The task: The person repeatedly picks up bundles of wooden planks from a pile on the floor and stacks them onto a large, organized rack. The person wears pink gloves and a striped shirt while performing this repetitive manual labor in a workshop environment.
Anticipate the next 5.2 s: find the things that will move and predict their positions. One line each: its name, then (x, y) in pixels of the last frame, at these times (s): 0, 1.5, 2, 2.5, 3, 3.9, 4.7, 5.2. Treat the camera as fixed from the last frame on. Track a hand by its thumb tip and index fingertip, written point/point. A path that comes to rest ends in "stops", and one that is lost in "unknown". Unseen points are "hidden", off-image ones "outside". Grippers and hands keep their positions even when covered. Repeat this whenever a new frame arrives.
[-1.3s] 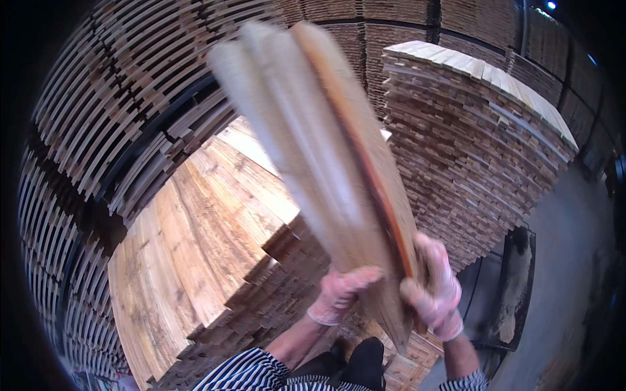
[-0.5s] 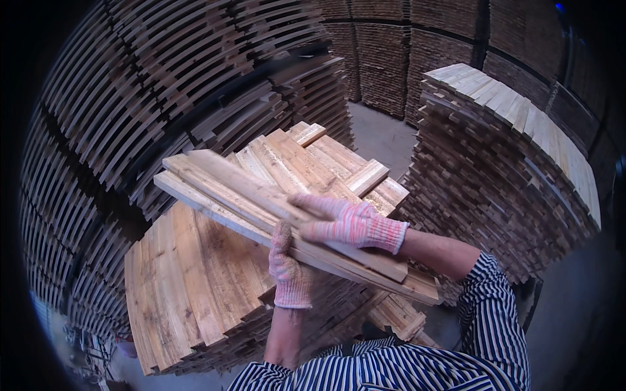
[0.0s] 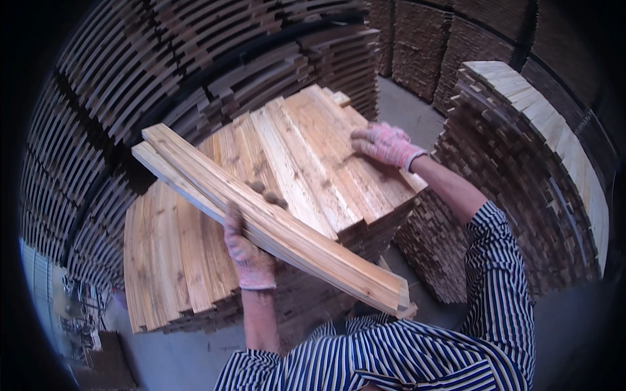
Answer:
long wooden plank: (274, 220) (217, 326) (161, 185) (150, 198) (150, 198) (150, 198) hidden hidden
long pale wooden plank: (264, 238) (233, 344) (183, 300) (154, 293) (166, 290) (152, 293) hidden hidden
left hand: (222, 206)/(249, 184) (272, 335)/(260, 306) (185, 305)/(178, 288) (173, 289)/(165, 278) (205, 348)/(217, 339) outside (366, 372)/(366, 365) (363, 376)/(369, 370)
right hand: (353, 145)/(352, 136) (299, 308)/(271, 295) (186, 184)/(171, 170) (154, 270)/(151, 247) (198, 291)/(177, 275) (166, 299)/(150, 271) (173, 385)/(153, 379) (229, 388)/(221, 380)

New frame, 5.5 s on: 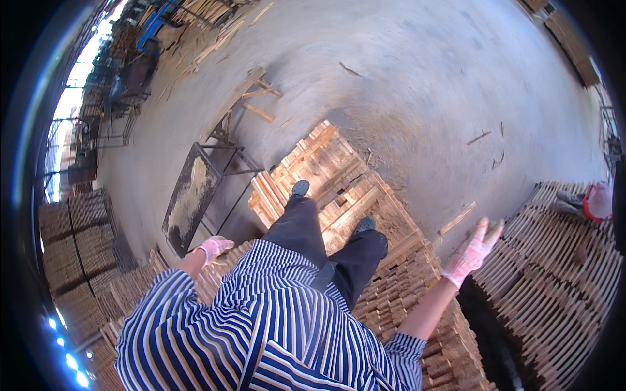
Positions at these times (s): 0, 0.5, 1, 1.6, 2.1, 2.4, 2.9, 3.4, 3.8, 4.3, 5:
thin pale wooden plank: hidden hidden hidden (267, 206) (267, 206) (271, 209) (255, 202) (238, 251) (258, 324) outside outside
reddish wooden plank: hidden hidden hidden (269, 204) (269, 204) (274, 205) (256, 203) (243, 251) (263, 324) outside outside
wide reddish wooden plank: hidden hidden hidden (274, 200) (274, 200) (278, 201) (261, 200) (249, 248) (271, 320) outside hidden
slim wooden plank: hidden hidden hidden (278, 197) (278, 197) (283, 196) (267, 197) (256, 244) (281, 314) outside hidden
left hand: (233, 243)/(232, 246) (245, 192)/(244, 192) (245, 234)/(248, 237) (300, 232)/(304, 232) (283, 199)/(287, 193) (284, 206)/(283, 199) (258, 199)/(263, 193) (242, 236)/(244, 235) (263, 295)/(268, 299) outside outside
right hand: (484, 219)/(500, 221) (392, 138)/(410, 125) (291, 98)/(297, 83) (246, 162)/(242, 157) (263, 187)/(258, 191) (271, 202)/(266, 206) (256, 197)/(260, 199) (237, 232)/(236, 244) (233, 279)/(232, 307) outside outside

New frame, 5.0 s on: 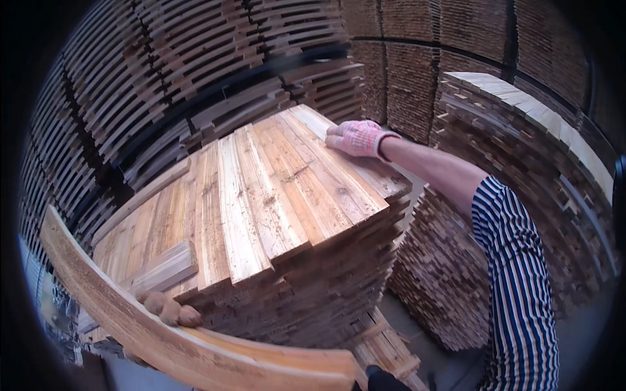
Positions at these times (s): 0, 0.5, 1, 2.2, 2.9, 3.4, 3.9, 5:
thin pale wooden plank: (342, 142) (331, 135) (352, 138) (311, 132) (311, 132) (311, 132) (311, 132) hidden
reddish wooden plank: (176, 347) (123, 332) (133, 346) (224, 159) (218, 151) stops
wide reddish wooden plank: hidden hidden hidden (153, 303) (133, 299) (147, 256) (245, 267) (264, 243)
slim wooden plank: hidden hidden hidden (142, 328) (120, 323) (75, 293) (133, 281) (123, 221)
left hand: (131, 337)/(134, 306) (93, 335)/(117, 281) (93, 355)/(100, 301) (94, 301)/(115, 275) (117, 292)/(107, 286) (57, 282)/(68, 271) (114, 320)/(113, 288) (100, 179)/(127, 188)
right hand: (329, 143)/(331, 141) (311, 142)/(324, 121) (353, 149)/(360, 140) (253, 156)/(237, 147) (122, 254)/(126, 219) (136, 279)/(145, 224) (270, 278)/(233, 255) (98, 275)/(115, 214)

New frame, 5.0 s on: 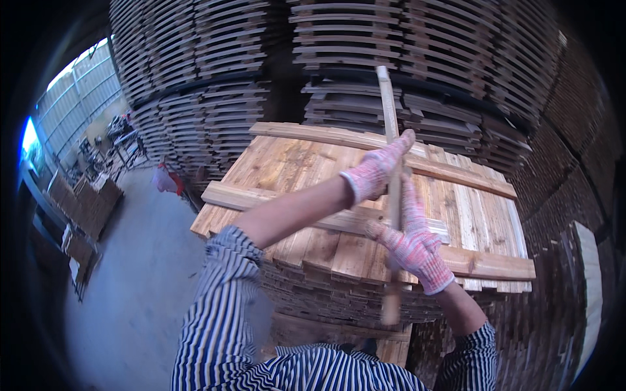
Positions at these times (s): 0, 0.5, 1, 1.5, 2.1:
slim wooden plank: (394, 181) (491, 184) (499, 209) (505, 213) hidden
left hand: (411, 139)/(400, 151) (292, 230)/(295, 192) (282, 227)/(290, 192) (240, 279)/(217, 257) outside
right hand: (373, 224)/(403, 177) (483, 213)/(492, 188) (491, 221)/(501, 209) (496, 224)/(506, 212) (370, 311)/(353, 298)

